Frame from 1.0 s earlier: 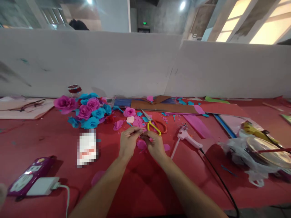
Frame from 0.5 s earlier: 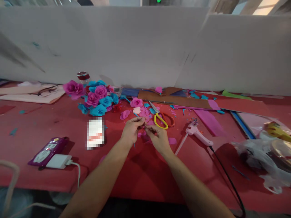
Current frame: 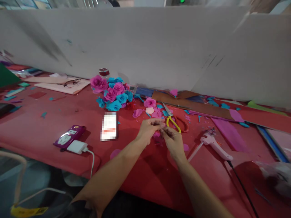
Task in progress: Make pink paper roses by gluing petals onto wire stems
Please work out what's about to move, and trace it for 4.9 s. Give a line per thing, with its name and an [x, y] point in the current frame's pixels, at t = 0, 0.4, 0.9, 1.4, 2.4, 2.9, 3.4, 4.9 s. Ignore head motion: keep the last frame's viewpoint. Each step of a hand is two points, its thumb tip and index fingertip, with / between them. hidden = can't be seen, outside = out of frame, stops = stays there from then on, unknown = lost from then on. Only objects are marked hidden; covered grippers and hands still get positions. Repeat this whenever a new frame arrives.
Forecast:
thin wire stem: [162, 127] [159, 127] [157, 127] [157, 128] [168, 125] [164, 123] [154, 118] [166, 122]
left hand: [166, 124]/[164, 121] [161, 124]/[159, 120] [160, 120]/[157, 121] [160, 118]/[158, 121] [168, 128]/[166, 123] [164, 124]/[161, 123] [157, 118]/[155, 119] [166, 122]/[162, 123]
right hand: [160, 129]/[159, 133] [158, 130]/[157, 134] [157, 131]/[156, 131] [156, 133]/[155, 131] [171, 126]/[172, 124] [177, 124]/[178, 122] [176, 124]/[173, 123] [169, 127]/[169, 125]

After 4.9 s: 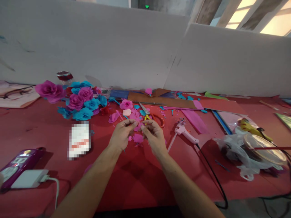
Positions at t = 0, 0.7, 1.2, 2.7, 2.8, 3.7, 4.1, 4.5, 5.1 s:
thin wire stem: [140, 122] [140, 124] [140, 124] [142, 124] [142, 124] [141, 125] [140, 126] [138, 126] [133, 124]
left hand: [139, 123]/[137, 124] [140, 125]/[138, 123] [140, 126]/[139, 121] [141, 127]/[140, 124] [142, 127]/[141, 123] [141, 125]/[139, 120] [141, 126]/[134, 122] [138, 127]/[129, 124] [135, 126]/[133, 122]

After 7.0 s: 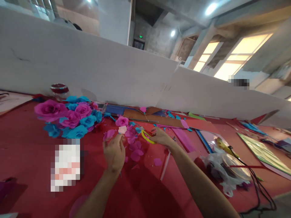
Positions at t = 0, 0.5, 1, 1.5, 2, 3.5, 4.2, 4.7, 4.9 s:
yellow and red scissors: [147, 135] [156, 128] [163, 122] [165, 123] stops
thin wire stem: hidden hidden hidden [143, 140] [143, 144] [145, 145] [135, 141] [123, 139] [128, 141]
left hand: [121, 140]/[124, 136] [121, 140]/[125, 137] [127, 138]/[129, 137] [139, 143]/[142, 147] [141, 150]/[147, 148] [144, 149]/[145, 145] [137, 142]/[137, 141] [126, 136]/[124, 140] [125, 136]/[124, 139]

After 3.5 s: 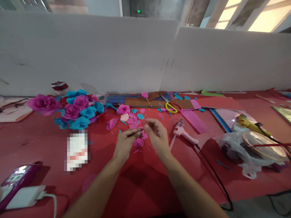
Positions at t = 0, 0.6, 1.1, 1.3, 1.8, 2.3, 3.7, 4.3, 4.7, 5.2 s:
pink hot glue gun: [183, 133] [183, 133] [183, 133] [183, 133] [183, 133] [183, 133] [183, 133] [192, 137] [179, 167] [178, 166]
small pink paper petal: [160, 145] [160, 145] [160, 145] [160, 145] [153, 138] [145, 130] [145, 140] [156, 156] stops
thin wire stem: [141, 129] [131, 126] [121, 126] [125, 128] [136, 132] [141, 131] [144, 139] [153, 152] stops
left hand: [142, 133]/[143, 130] [133, 127]/[134, 127] [123, 123]/[123, 126] [122, 123]/[122, 126] [138, 132]/[137, 130] [142, 134]/[142, 130] [146, 140]/[144, 139] [153, 154]/[153, 155] stops
right hand: [146, 125]/[145, 126] [159, 122]/[153, 121] [157, 130]/[155, 127] [152, 125]/[153, 123] [163, 142]/[160, 142] [141, 132]/[144, 124] [152, 140]/[150, 140] [189, 144]/[188, 141] [179, 174]/[176, 175] [176, 173]/[171, 171]

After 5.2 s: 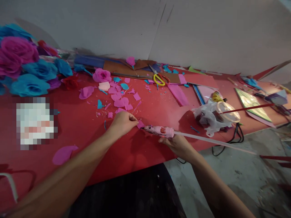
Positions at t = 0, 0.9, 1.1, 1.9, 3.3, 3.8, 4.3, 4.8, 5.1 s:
pink hot glue gun: [161, 131] [164, 131] [166, 129] [162, 102] stops
small pink paper petal: [140, 125] [140, 125] [140, 125] [124, 103] [130, 98] [130, 98] [131, 99] stops
thin wire stem: [138, 122] [138, 122] [138, 122] [120, 104] [128, 101] [127, 102] [127, 100] stops
left hand: [138, 123]/[138, 125] [138, 123]/[137, 125] [138, 123]/[137, 124] [120, 106]/[122, 106] [130, 102]/[130, 110] [129, 102]/[131, 110] [126, 102]/[128, 110] [131, 102]/[132, 103] [128, 100]/[127, 99]
right hand: [159, 137]/[154, 136] [159, 136]/[152, 127] [164, 132]/[158, 126] [125, 103]/[120, 105] [138, 89]/[137, 92] [137, 91]/[137, 91] [133, 95]/[133, 91] stops

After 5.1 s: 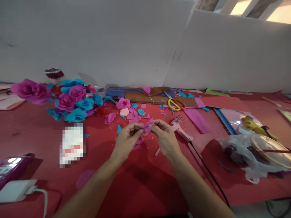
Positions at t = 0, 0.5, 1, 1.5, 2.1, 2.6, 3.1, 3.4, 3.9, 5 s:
small pink paper petal: [148, 127] [148, 129] [148, 129] [143, 123] [142, 122] [141, 122] stops
thin wire stem: [144, 130] [144, 132] [144, 132] [142, 130] [140, 130] [139, 130] [141, 130] [142, 131] [143, 139] [144, 140]
left hand: [145, 130]/[144, 129] [144, 130]/[144, 131] [146, 131]/[145, 133] [141, 127]/[141, 127] [140, 126]/[141, 127] [140, 127]/[140, 127] [141, 127]/[140, 129] [141, 128]/[141, 129] [141, 128]/[141, 129] [139, 127]/[140, 127]
right hand: [150, 126]/[151, 125] [149, 128]/[149, 126] [149, 127]/[150, 126] [146, 128]/[147, 125] [140, 132]/[141, 131] [140, 132]/[139, 132] [141, 132]/[138, 131] [142, 132]/[139, 131] [141, 132]/[141, 133] [140, 134]/[139, 132]

